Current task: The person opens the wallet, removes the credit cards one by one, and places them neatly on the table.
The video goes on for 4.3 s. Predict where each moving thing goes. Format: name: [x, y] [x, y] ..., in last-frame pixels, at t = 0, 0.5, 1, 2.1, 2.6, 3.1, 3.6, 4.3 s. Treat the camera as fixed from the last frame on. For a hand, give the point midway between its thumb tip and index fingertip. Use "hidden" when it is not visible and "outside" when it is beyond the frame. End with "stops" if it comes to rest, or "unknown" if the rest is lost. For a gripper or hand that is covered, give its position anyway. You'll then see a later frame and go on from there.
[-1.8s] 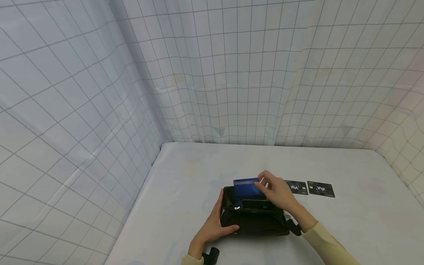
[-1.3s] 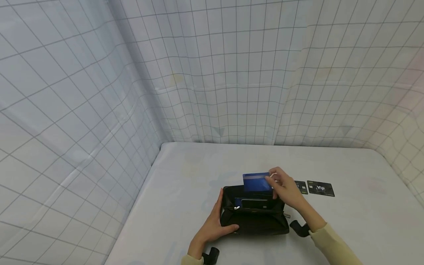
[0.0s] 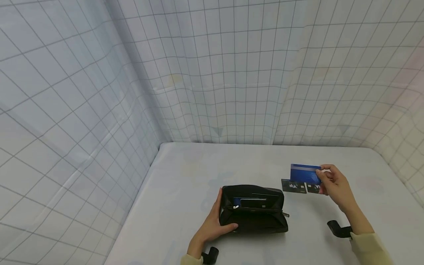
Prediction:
blue credit card: [305, 174] [326, 177] [340, 183] [348, 191] stops
right hand: [311, 170] [330, 173] [343, 178] [353, 186] unknown

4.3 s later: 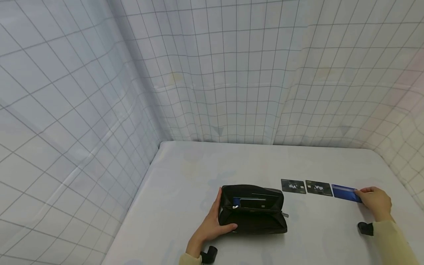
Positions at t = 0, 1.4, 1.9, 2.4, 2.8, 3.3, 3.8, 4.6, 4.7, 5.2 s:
right hand: [352, 192] [274, 195] [266, 196] [266, 196] [266, 197] [266, 196] [264, 195] [267, 198] stops

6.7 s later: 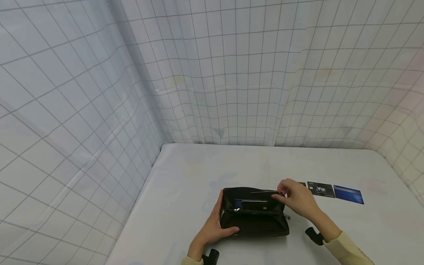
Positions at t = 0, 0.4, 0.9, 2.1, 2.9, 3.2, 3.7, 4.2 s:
plain black card: [265, 196] [265, 195] [266, 192] [273, 186] [286, 183] [289, 184] [294, 192] [298, 199]
right hand: [269, 196] [268, 193] [269, 190] [275, 182] [288, 179] [291, 180] [294, 187] [297, 195]

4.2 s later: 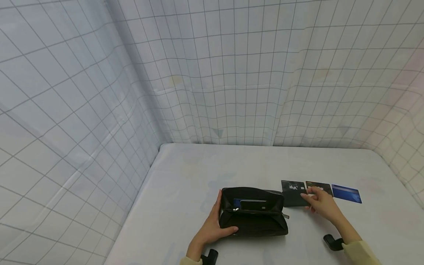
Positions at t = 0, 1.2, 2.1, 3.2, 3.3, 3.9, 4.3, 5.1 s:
right hand: [295, 195] [300, 202] [300, 203] [301, 203] [301, 203] [294, 195] [274, 184] [253, 201]

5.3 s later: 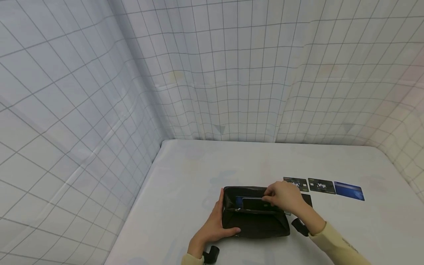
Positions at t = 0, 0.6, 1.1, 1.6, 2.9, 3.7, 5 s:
plain black card: [256, 205] [256, 204] [257, 204] [255, 202] [256, 196] [261, 193] [292, 190]
right hand: [256, 199] [256, 200] [257, 201] [258, 200] [257, 192] [262, 185] [294, 183]

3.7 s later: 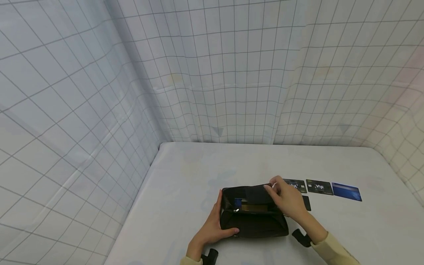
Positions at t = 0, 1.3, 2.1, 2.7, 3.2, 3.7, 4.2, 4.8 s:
plain black card: [259, 194] [290, 191] [316, 196] [324, 201] [326, 203] stops
right hand: [260, 187] [292, 184] [317, 189] [324, 193] [326, 197] [329, 199] [328, 202] [329, 204]

